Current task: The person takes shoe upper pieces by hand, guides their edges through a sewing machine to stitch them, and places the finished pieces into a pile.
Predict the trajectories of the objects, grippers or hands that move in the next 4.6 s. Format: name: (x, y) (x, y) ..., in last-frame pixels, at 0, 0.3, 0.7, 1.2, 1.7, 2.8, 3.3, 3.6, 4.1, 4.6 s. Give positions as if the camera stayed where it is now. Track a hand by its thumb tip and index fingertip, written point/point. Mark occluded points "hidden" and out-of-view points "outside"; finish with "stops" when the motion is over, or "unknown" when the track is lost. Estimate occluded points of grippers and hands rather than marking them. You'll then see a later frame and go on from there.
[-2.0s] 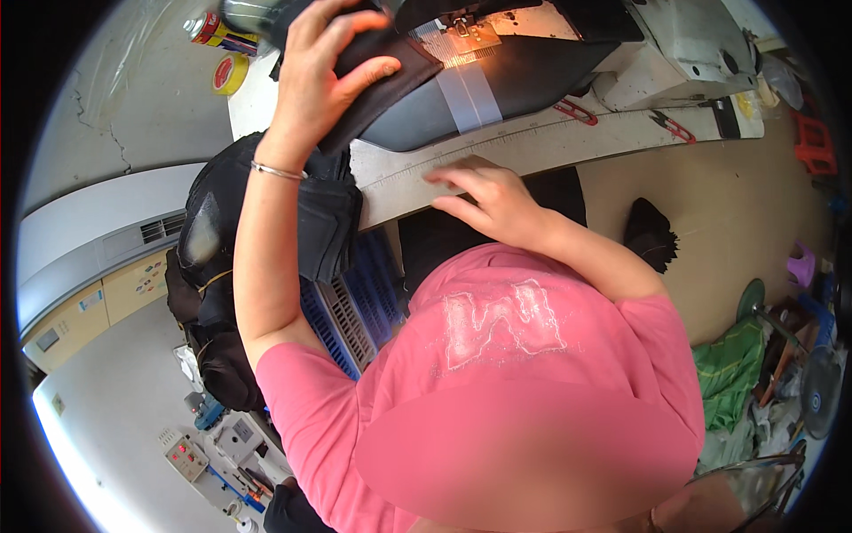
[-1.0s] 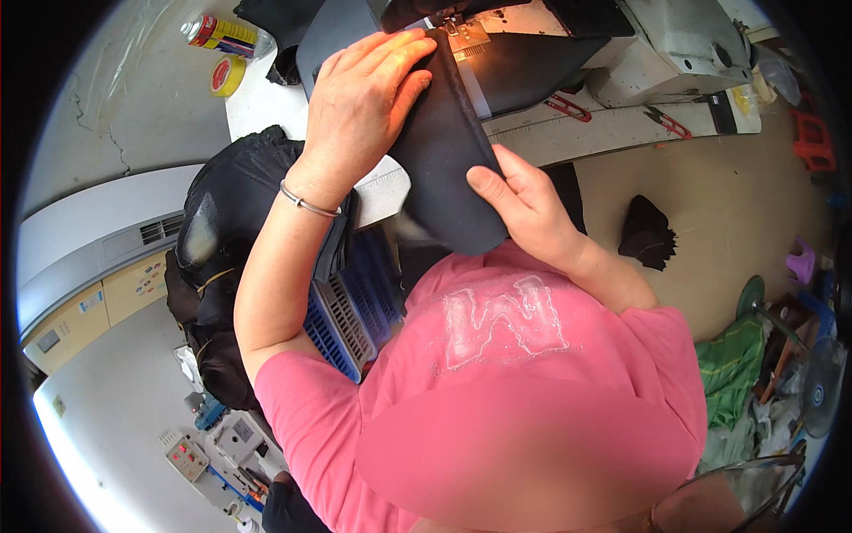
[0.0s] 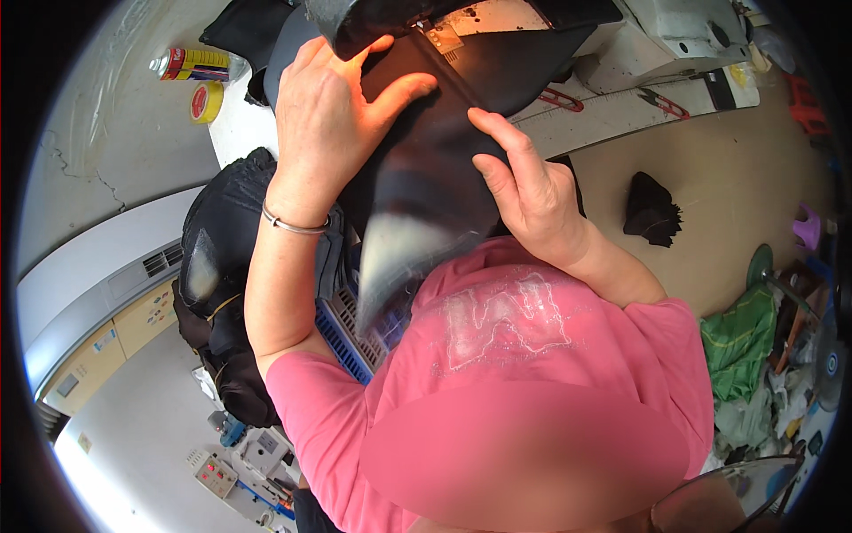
black boot-shaped shoe upper: (419, 153) (404, 136) (379, 99) (305, 60) (359, 178) (271, 21) (255, 101) stops
black boot-shaped shoe upper: (233, 220) (233, 220) (233, 220) (233, 220) (233, 220) (233, 220) (233, 220) (233, 220) (258, 271) (255, 266)
left hand: (423, 79)/(389, 42) (427, 83)/(396, 20) (389, 51)/(366, 6) (339, 8)/outside (376, 133)/(341, 51) (265, 44)/(257, 33) (279, 96)/(255, 81) (287, 281)/(278, 272) (358, 265)/(350, 263) (343, 262)/(335, 257)
right hand: (476, 164)/(484, 110) (480, 160)/(469, 115) (462, 159)/(450, 106) (405, 112)/(415, 63) (448, 210)/(439, 165) (289, 26)/(299, 15) (339, 136)/(332, 116) (341, 225)/(319, 219) (342, 216)/(331, 218) (348, 216)/(335, 217)

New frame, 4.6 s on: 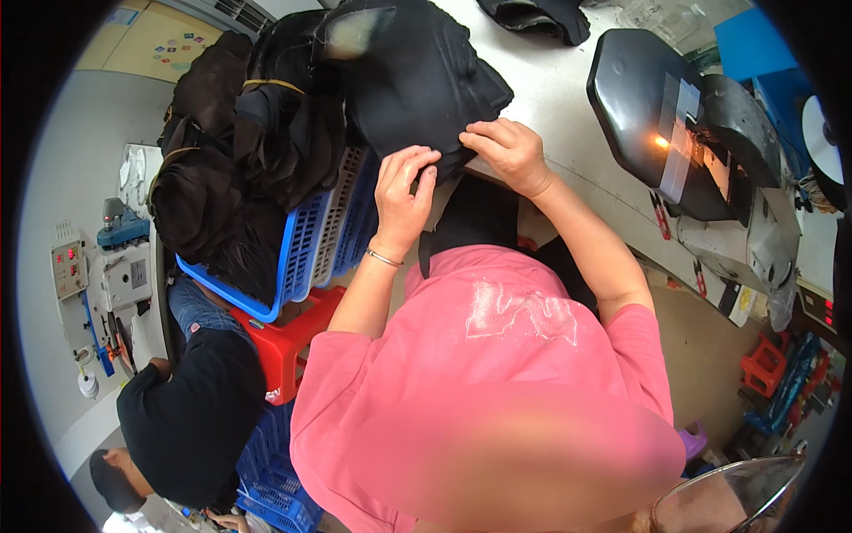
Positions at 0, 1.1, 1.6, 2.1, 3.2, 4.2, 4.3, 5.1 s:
black boot-shaped shoe upper: (406, 87) (559, 99) (655, 154) (633, 191) (648, 199) (652, 186) (654, 182) (656, 121)
left hand: (431, 170)/(436, 159) (380, 121)/(381, 131) (608, 81)/(622, 66) (645, 148)/(662, 151) (659, 147)/(675, 142) (652, 151)/(659, 123) (651, 153)/(659, 119) (665, 114)/(692, 75)
right hand: (472, 144)/(468, 133) (731, 162)/(738, 148) (656, 225)/(654, 217) (607, 204)/(595, 188) (620, 209)/(610, 200) (616, 212)/(653, 203) (626, 210)/(663, 201) (617, 200)/(679, 160)

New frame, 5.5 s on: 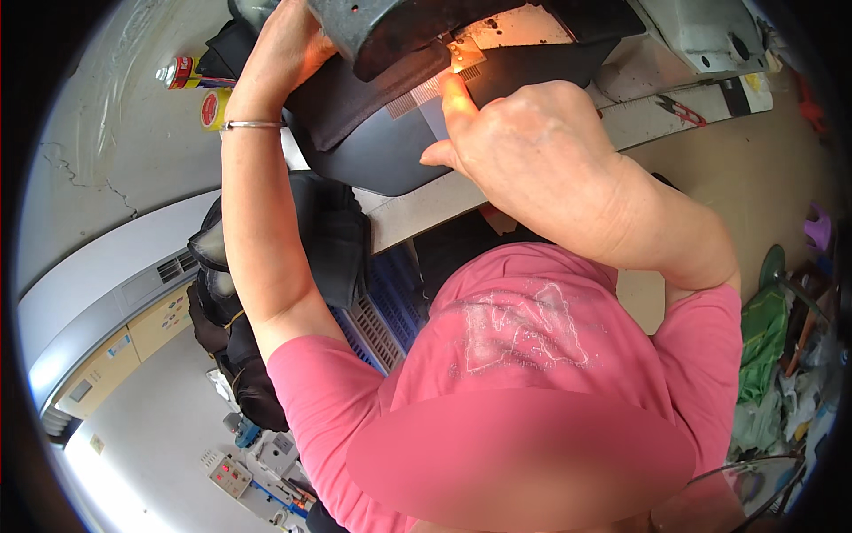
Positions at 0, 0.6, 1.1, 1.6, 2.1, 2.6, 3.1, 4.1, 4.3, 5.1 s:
black boot-shaped shoe upper: (339, 93) (356, 127) (411, 176) (439, 192) (460, 199) (469, 183) (427, 148) (320, 67) (308, 91) (340, 233)
left hand: (372, 15)/outside (380, 81)/(364, 55) (385, 80)/(352, 83) (411, 114)/(420, 72) (421, 98)/(429, 58) (429, 85)/(418, 61) (446, 103)/(391, 41) (355, 32)/outside (343, 65)/(313, 6) (335, 277)/(357, 214)
right hand: (437, 160)/(446, 79) (442, 236)/(429, 190) (428, 194)/(411, 189) (459, 200)/(438, 205) (494, 175)/(461, 177) (505, 179)/(507, 136) (498, 182)/(491, 133) (424, 135)/(426, 73) (454, 181)/(447, 129) (424, 234)/(400, 224)

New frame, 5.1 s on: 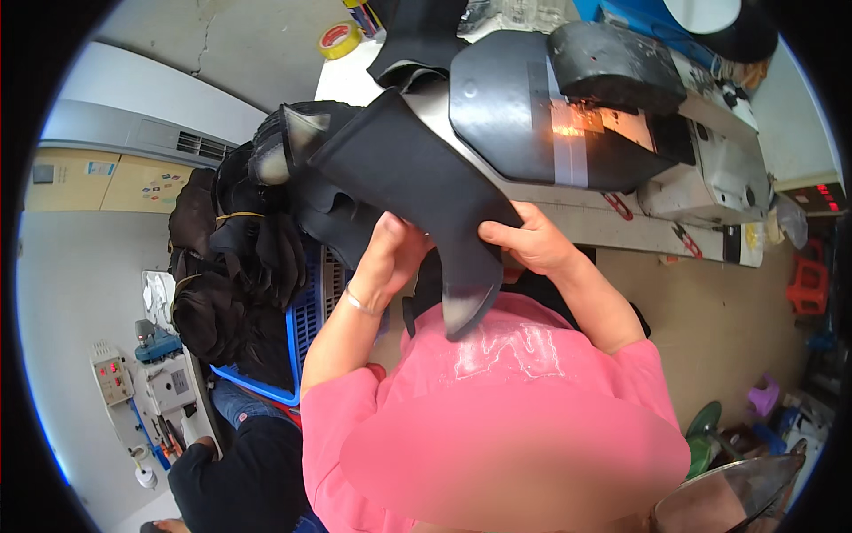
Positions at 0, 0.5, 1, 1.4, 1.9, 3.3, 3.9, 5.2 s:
black boot-shaped shoe upper: (426, 187) (417, 37) (420, 29) stops
black boot-shaped shoe upper: (319, 187) (319, 187) (352, 176) (391, 124) (497, 184) (470, 193) (462, 155) (440, 107)
left hand: (393, 220)/(429, 189) (375, 16)/(376, 9) (308, 119)/(274, 117) (263, 138)/(250, 121) (514, 121)/(525, 101) (547, 134)/(543, 107) (539, 144)/(528, 71) (492, 104)/(506, 11)
right hand: (479, 232)/(458, 217) (440, 52)/(453, 34) (461, 91)/(470, 61) (401, 204)/(415, 136) (541, 204)/(523, 186) (540, 231)/(546, 254) (551, 194)/(575, 224) (517, 254)/(521, 230)

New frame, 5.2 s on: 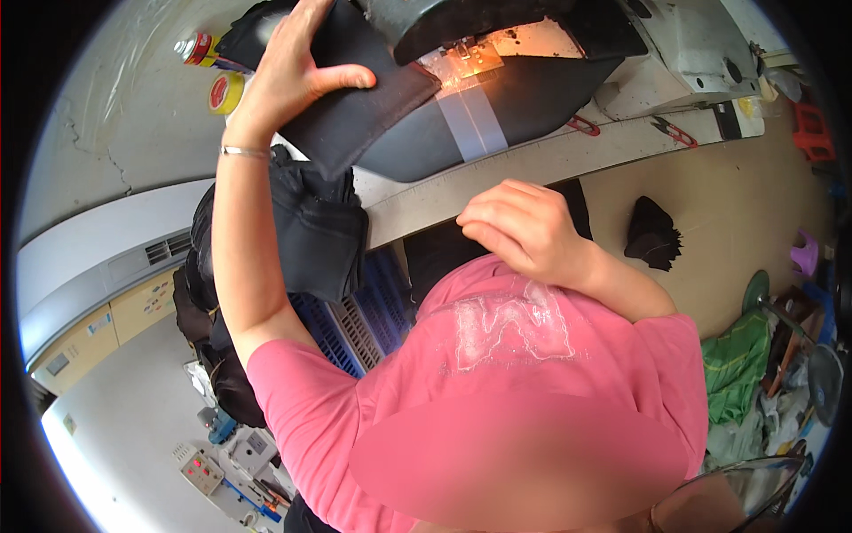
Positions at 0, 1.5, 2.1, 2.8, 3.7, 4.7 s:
black boot-shaped shoe upper: (349, 100) (461, 188) (473, 173) (443, 134) (345, 58) (431, 234)
left hand: (373, 88)/outside (425, 95)/(446, 59) (438, 81)/(445, 61) (464, 102)/(417, 32) (351, 15)/outside (446, 195)/(438, 138)
right hand: (469, 237)/(463, 211) (492, 174)/(462, 175) (521, 179)/(522, 152) (501, 174)/(504, 133) (450, 100)/(447, 61) (474, 195)/(453, 185)

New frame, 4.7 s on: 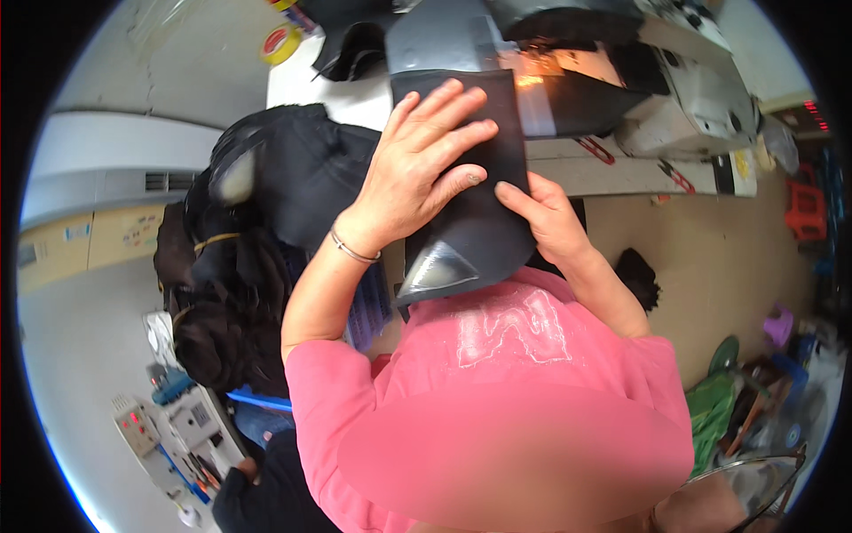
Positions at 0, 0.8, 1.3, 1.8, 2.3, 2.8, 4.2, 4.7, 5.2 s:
black boot-shaped shoe upper: (466, 200) (410, 193) (336, 31) (362, 23) (350, 32) stops
black boot-shaped shoe upper: (300, 167) (300, 167) (300, 167) (300, 167) (300, 167) (300, 167) (467, 163) (460, 178) (470, 173)
left hand: (482, 174)/(488, 121) (371, 158)/(366, 153) outside (388, 45)/(383, 35) (406, 239)/(420, 216) (252, 173)/(207, 156) (485, 90)/(475, 65) (493, 97)/(505, 80) (505, 90)/(512, 74)
right hand: (501, 185)/(481, 175) (456, 191)/(439, 192) (392, 37)/(388, 32) (402, 43)/(410, 31) (412, 162)/(401, 153) (374, 197)/(360, 176) (529, 170)/(504, 160) (514, 203)/(491, 195) (532, 187)/(512, 178)

